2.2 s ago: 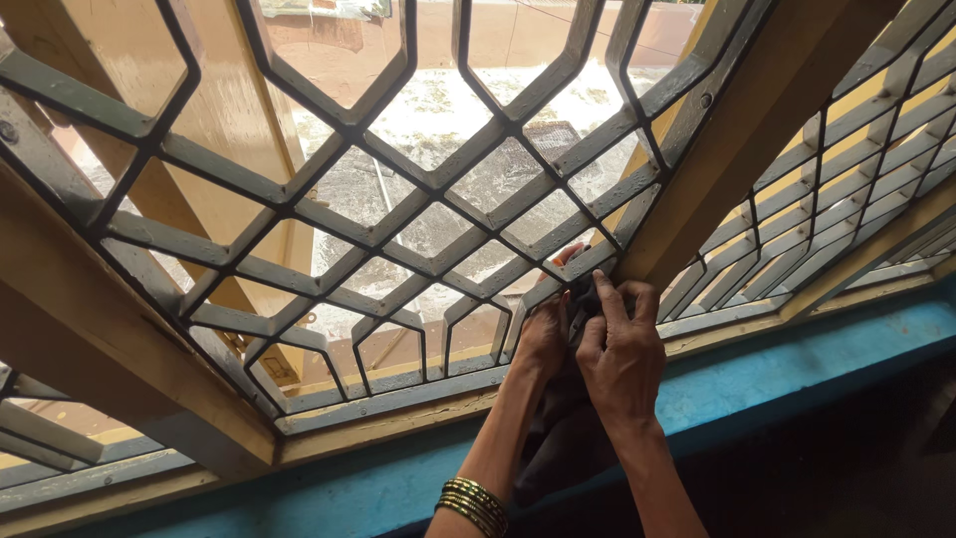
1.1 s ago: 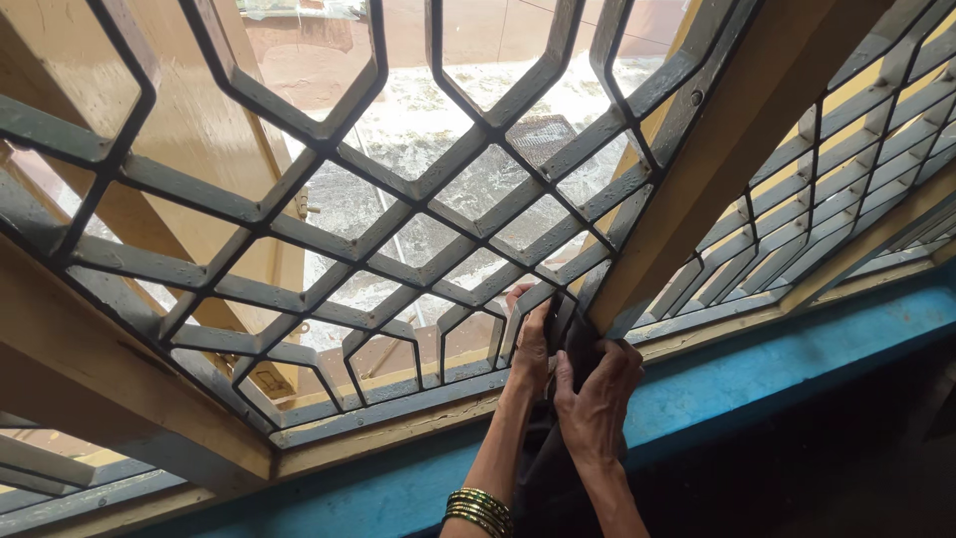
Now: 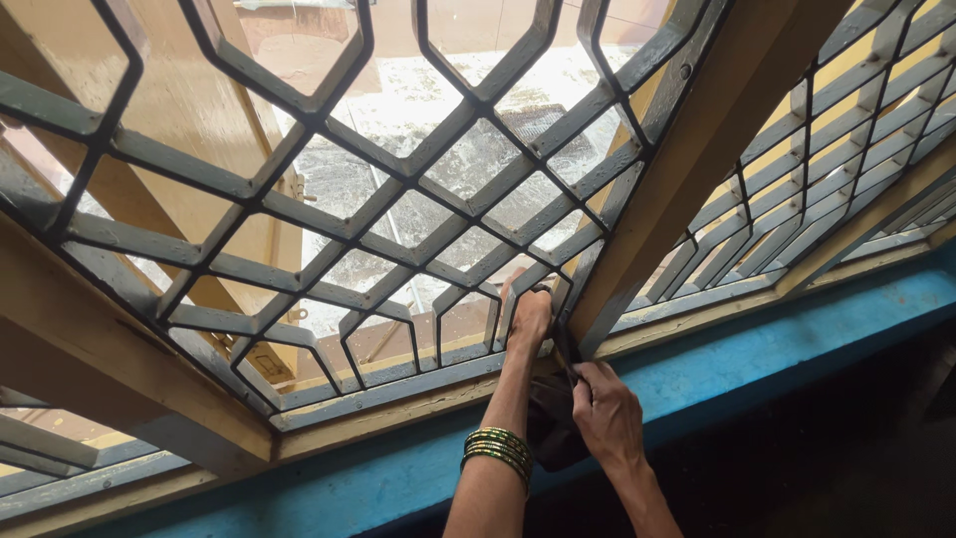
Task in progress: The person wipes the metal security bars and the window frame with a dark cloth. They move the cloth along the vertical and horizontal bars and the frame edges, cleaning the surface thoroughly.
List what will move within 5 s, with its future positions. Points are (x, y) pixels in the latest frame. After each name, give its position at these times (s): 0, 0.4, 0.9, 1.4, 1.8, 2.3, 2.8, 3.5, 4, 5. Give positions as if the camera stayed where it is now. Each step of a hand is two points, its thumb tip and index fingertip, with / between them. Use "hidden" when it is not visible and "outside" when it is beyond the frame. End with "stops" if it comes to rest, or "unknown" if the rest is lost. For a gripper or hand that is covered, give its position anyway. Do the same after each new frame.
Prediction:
dark cloth with pink polka-dot patch: (554, 415) (580, 374) (558, 401) (565, 385) (548, 392) (577, 333) (553, 400) (535, 419) (531, 427) (523, 421)
left hand: (535, 289)/(532, 275) (541, 233)/(538, 227) (534, 291)/(528, 285) (536, 246)/(528, 236) (535, 246)/(529, 236) (539, 235)/(543, 233) (534, 270)/(525, 262) (534, 321)/(550, 322) (537, 303)/(542, 293) (524, 310)/(508, 263)
right hand: (583, 374)/(577, 362) (636, 288)/(625, 273) (579, 360)/(572, 347) (615, 285)/(598, 272) (558, 317)/(562, 314) (613, 252)/(602, 239) (561, 353)/(561, 335) (543, 390)/(542, 381) (532, 316)/(539, 309) (482, 335)/(503, 300)

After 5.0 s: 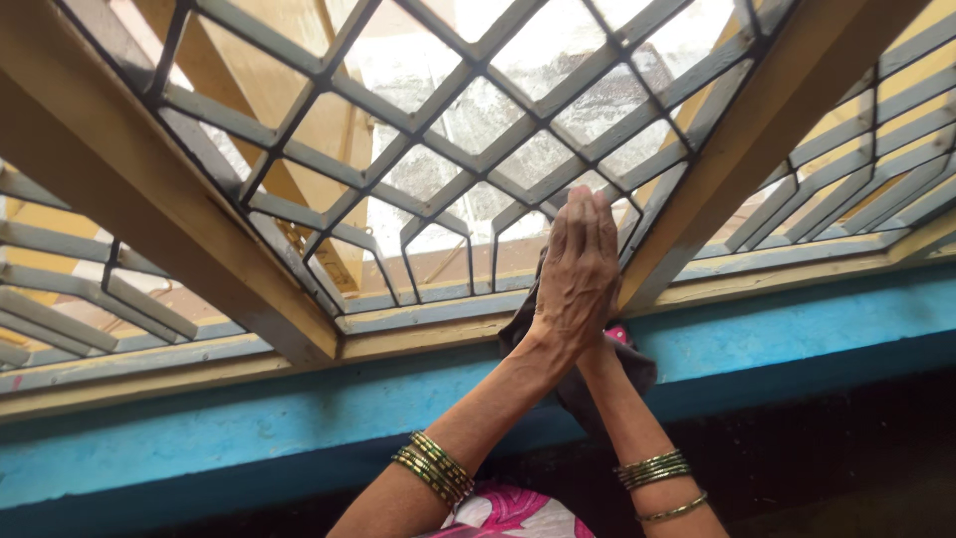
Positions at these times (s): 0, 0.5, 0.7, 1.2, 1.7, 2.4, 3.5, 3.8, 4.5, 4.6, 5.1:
dark cloth with pink polka-dot patch: (586, 366) (601, 349) (583, 368) (573, 364) (567, 365) (528, 368) (532, 348) (521, 342) (552, 366) (558, 372) (558, 341)
left hand: (602, 252)/(594, 196) (600, 238)/(614, 203) (602, 212)/(620, 176) (606, 210)/(615, 193) (496, 259)/(520, 224) (532, 248)/(532, 217) (533, 218)/(543, 241) (536, 217)/(562, 221) (540, 221)/(541, 216) (551, 234)/(555, 235) (535, 182)/(544, 178)
right hand: (552, 276)/(578, 243) (682, 250)/(695, 230) (634, 229)/(660, 187) (627, 233)/(639, 195) (605, 277)/(618, 220) (527, 278)/(545, 240) (553, 197)/(548, 205) (534, 207)/(548, 159) (553, 277)/(567, 254) (546, 302)/(558, 284) (582, 224)/(581, 208)

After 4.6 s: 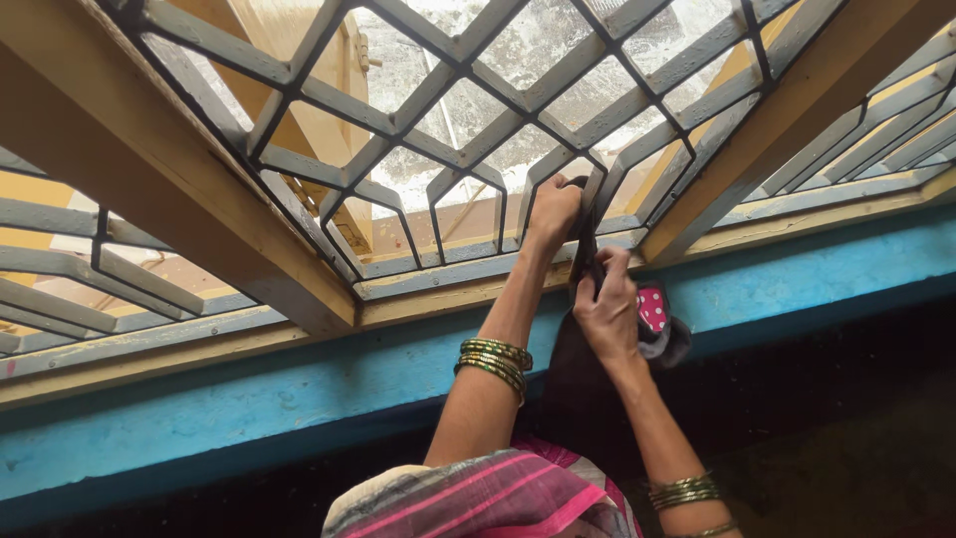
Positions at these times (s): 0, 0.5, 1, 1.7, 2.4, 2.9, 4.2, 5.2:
dark cloth with pink polka-dot patch: (595, 341) (605, 311) (620, 318) (623, 325) (620, 322) (604, 366) (506, 367) (528, 374)
left hand: (578, 193)/(580, 194) (571, 135)/(581, 131) (567, 142)/(577, 137) (563, 168)/(576, 158) (589, 183)/(597, 196) (567, 191)/(570, 195) (480, 203)/(491, 178) (513, 291)/(502, 227)
right hand: (587, 268)/(601, 249) (641, 182)/(639, 163) (649, 211)/(648, 202) (613, 228)/(636, 204) (616, 188)/(635, 202) (580, 273)/(595, 276) (493, 243)/(495, 190) (467, 282)/(483, 232)

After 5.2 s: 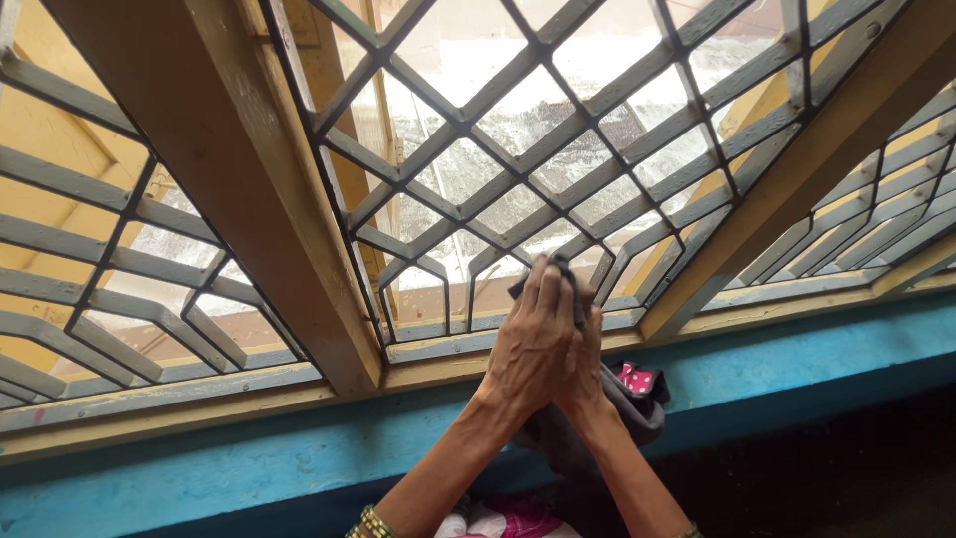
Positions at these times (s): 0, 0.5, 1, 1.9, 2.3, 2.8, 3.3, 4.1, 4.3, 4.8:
dark cloth with pink polka-dot patch: (590, 407) (593, 360) (574, 359) (512, 351) (531, 398) (528, 397) (536, 400) (550, 392) (544, 400) (485, 382)
left hand: (578, 331)/(571, 278) (566, 278)/(571, 262) (513, 263)/(528, 275) (501, 208)/(514, 207) (508, 268)/(511, 268) (500, 238)/(509, 239) (498, 254)/(499, 250) (508, 234)/(520, 247) (502, 257)/(508, 262) (427, 284)/(439, 271)
right hand: (527, 326)/(544, 283) (610, 281)/(589, 247) (566, 274)/(590, 246) (528, 250)/(540, 242) (518, 324)/(532, 316) (527, 305)/(541, 300) (524, 321)/(540, 315) (528, 313)/(531, 304) (533, 330)/(533, 317) (453, 310)/(468, 314)

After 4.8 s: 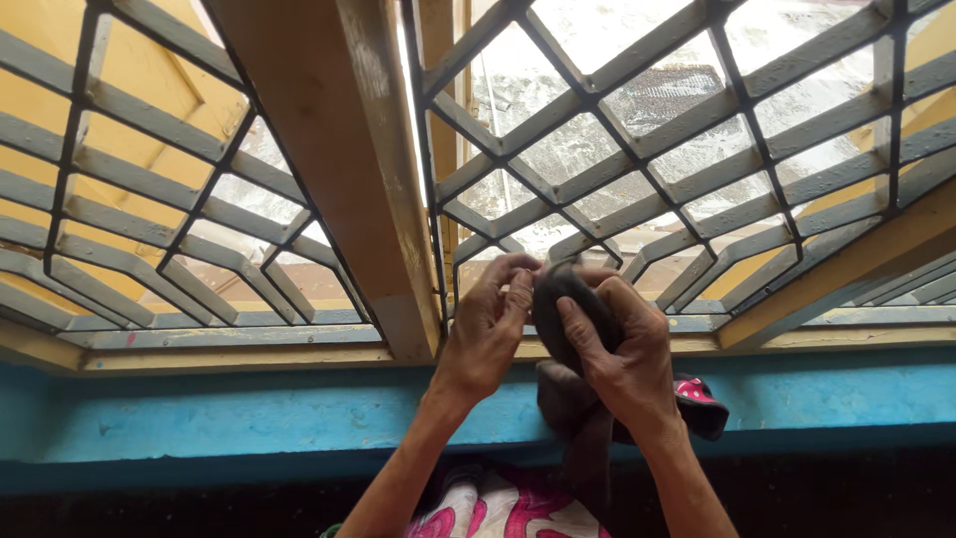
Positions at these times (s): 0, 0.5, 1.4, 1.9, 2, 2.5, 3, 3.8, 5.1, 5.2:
dark cloth with pink polka-dot patch: (586, 389) (560, 412) (584, 354) (566, 397) (565, 395) (583, 361) (578, 393) (586, 392) (539, 402) (518, 409)
left hand: (532, 277)/(544, 264) (492, 310)/(508, 270) (599, 197)/(605, 167) (565, 271)/(548, 263) (564, 276)/(550, 265) (563, 196)/(567, 181) (518, 239)/(513, 217) (532, 257)/(548, 256) (489, 280)/(492, 235) (483, 290)/(477, 225)
right hand: (559, 309)/(573, 314) (571, 302)/(542, 245) (611, 240)/(626, 243) (560, 319)/(567, 311) (557, 327)/(568, 317) (604, 245)/(619, 247) (580, 306)/(580, 295) (558, 326)/(549, 270) (517, 326)/(500, 269) (510, 320)/(487, 256)

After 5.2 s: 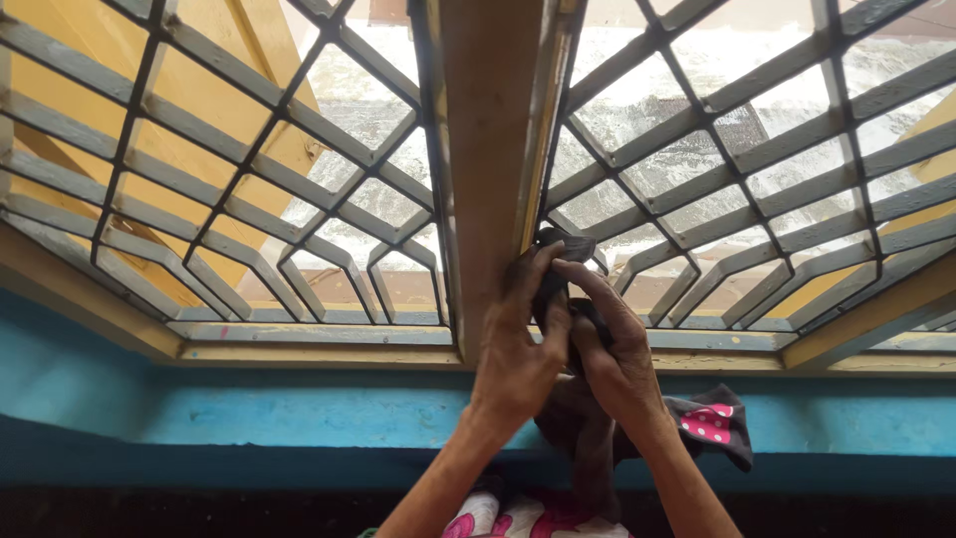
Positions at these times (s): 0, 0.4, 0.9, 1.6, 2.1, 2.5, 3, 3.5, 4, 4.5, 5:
dark cloth with pink polka-dot patch: (592, 407) (567, 401) (576, 414) (588, 420) (596, 430) (600, 431) (594, 421) (579, 430) (580, 414) (597, 395) (568, 403)
left hand: (562, 300)/(557, 244) (553, 321)/(542, 243) (625, 339)/(543, 240) (572, 271)/(544, 231) (565, 319)/(557, 256) (592, 298)/(583, 249) (573, 341)/(577, 289) (554, 334)/(535, 280) (550, 324)/(547, 292) (614, 284)/(615, 248) (577, 337)/(576, 293)
right hand: (581, 328)/(563, 270) (537, 310)/(556, 251) (551, 325)/(556, 264) (583, 214)/(567, 206) (585, 219)/(581, 215) (586, 315)/(582, 289) (560, 258)/(551, 256) (537, 279)/(531, 252) (544, 264)/(537, 256) (558, 281)/(550, 274) (546, 273)/(540, 259)

